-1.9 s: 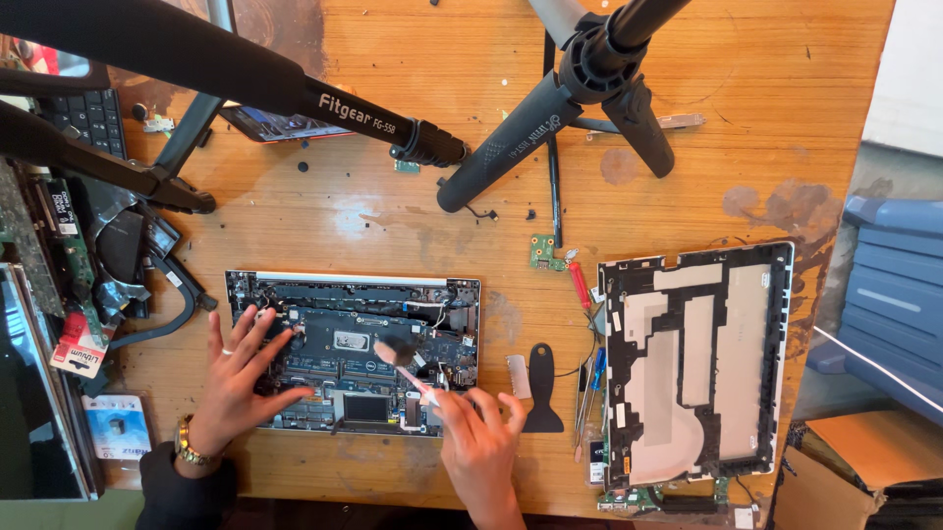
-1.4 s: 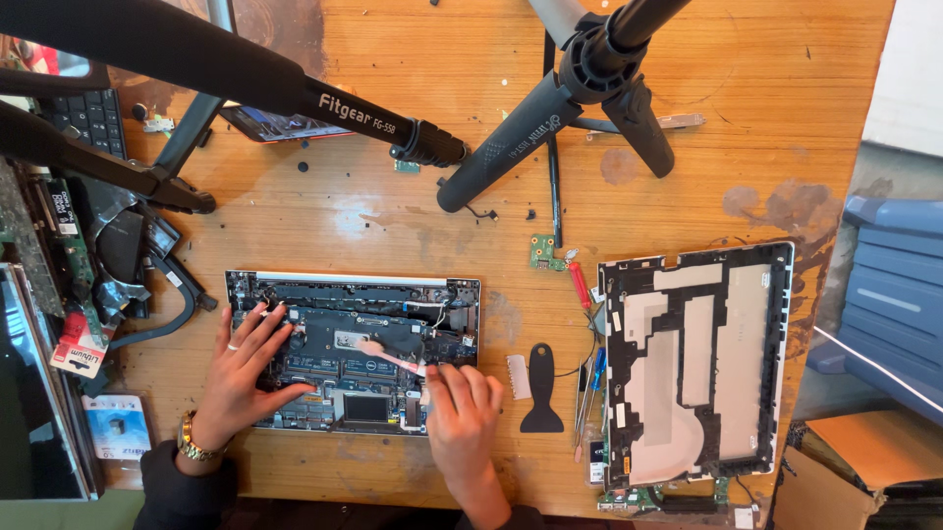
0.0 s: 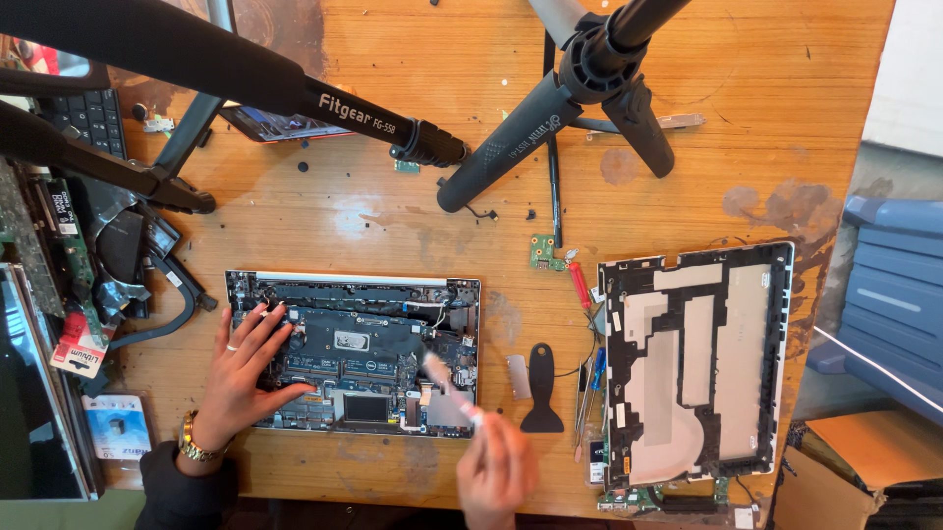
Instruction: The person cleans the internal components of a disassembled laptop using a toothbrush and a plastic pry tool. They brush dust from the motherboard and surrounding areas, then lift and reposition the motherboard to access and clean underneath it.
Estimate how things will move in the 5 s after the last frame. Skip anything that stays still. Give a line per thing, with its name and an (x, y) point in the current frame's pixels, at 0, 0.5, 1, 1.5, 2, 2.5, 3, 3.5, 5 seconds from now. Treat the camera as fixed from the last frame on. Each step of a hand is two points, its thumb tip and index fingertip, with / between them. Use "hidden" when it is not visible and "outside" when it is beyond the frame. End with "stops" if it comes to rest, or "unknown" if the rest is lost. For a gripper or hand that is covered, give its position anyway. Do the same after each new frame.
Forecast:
pink and white toothbrush: (466, 405) (418, 374) (434, 368) (403, 377) (443, 418) (500, 442) (481, 427) (443, 389) (412, 399)
left hand: (312, 389)/(289, 327) (312, 390)/(289, 328) (312, 389)/(288, 327) (311, 389)/(287, 327) (311, 389)/(288, 326) (309, 390)/(283, 335) (407, 369)/(397, 351) (366, 349)/(366, 348) (359, 363)/(353, 349)
right hand: (473, 422)/(481, 413) (420, 401)/(429, 392) (425, 399)/(434, 381) (412, 403)/(418, 384) (465, 447)/(456, 436) (504, 459)/(519, 449) (474, 444)/(469, 429) (441, 422)/(445, 401) (427, 431)/(425, 414)

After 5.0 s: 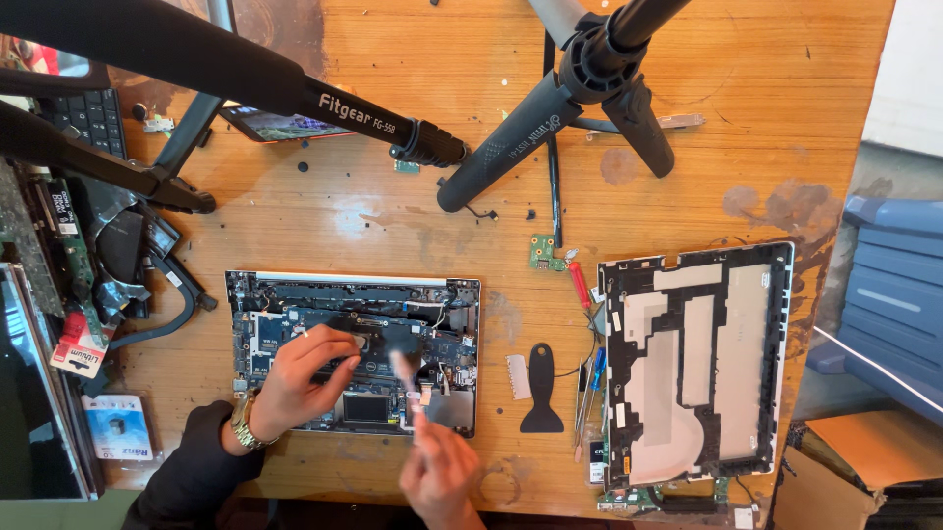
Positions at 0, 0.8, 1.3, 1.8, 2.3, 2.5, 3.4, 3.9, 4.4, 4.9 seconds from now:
pink and white toothbrush: (413, 399) (412, 394) (441, 385) (417, 389) (420, 363) (432, 354) (453, 377) (425, 414) (432, 398) (472, 409)
left hand: (360, 362)/(354, 349) (380, 374)/(377, 340) (382, 415)/(375, 373) (383, 410)/(375, 372) (381, 409)/(376, 373) (380, 407)/(375, 373) (372, 399)/(375, 372) (372, 399)/(375, 372) (362, 393)/(374, 371) (358, 393)/(375, 372)
right hand: (428, 431)/(426, 414) (423, 423)/(415, 394) (437, 422)/(434, 398) (432, 419)/(423, 393) (432, 397)/(421, 372) (441, 382)/(424, 360) (463, 411)/(455, 388) (447, 433)/(444, 421) (445, 427)/(442, 408) (483, 434)/(480, 419)

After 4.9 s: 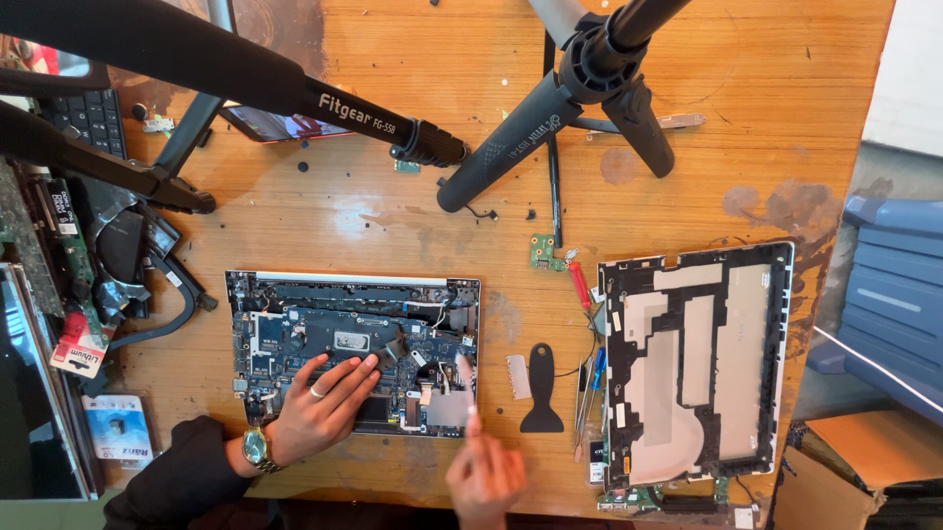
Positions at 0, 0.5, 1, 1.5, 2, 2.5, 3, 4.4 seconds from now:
pink and white toothbrush: (471, 409) (477, 410) (482, 394) (460, 388) (486, 407) (464, 376) (470, 383) (451, 426)
right hand: (482, 434)/(479, 419) (486, 434)/(486, 429) (489, 422)/(487, 411) (469, 417)/(467, 398) (492, 437)/(489, 413) (467, 414)/(472, 385) (464, 414)/(465, 399) (451, 446)/(452, 442)

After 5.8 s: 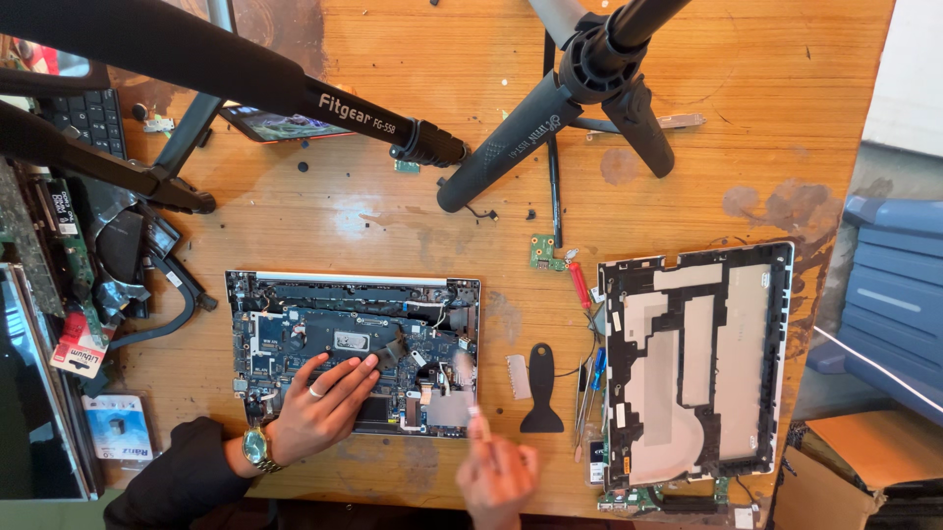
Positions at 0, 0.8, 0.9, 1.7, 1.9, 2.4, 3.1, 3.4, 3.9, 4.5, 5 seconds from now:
pink and white toothbrush: (473, 409) (571, 405) (550, 398) (554, 389) (557, 401) stops
small flat silver metal piece: (519, 375) (519, 375) (519, 375) (526, 390) (483, 364) (468, 352) (475, 347) (481, 368) (470, 378) (459, 379) (462, 378)
left hand: (360, 393)/(373, 373) (361, 406)/(366, 391) (392, 407)/(399, 397) (432, 360)/(430, 353) (415, 355)/(410, 346) stops
right hand: (488, 430)/(483, 412) (554, 433)/(570, 418) (531, 418)/(547, 406) (526, 392)/(527, 377) (488, 381)/(491, 356) (472, 359)/(472, 336) (479, 356)/(480, 332) (475, 368)/(480, 351) (469, 376)/(471, 363) (464, 379)/(460, 365) (463, 379)/(459, 365)

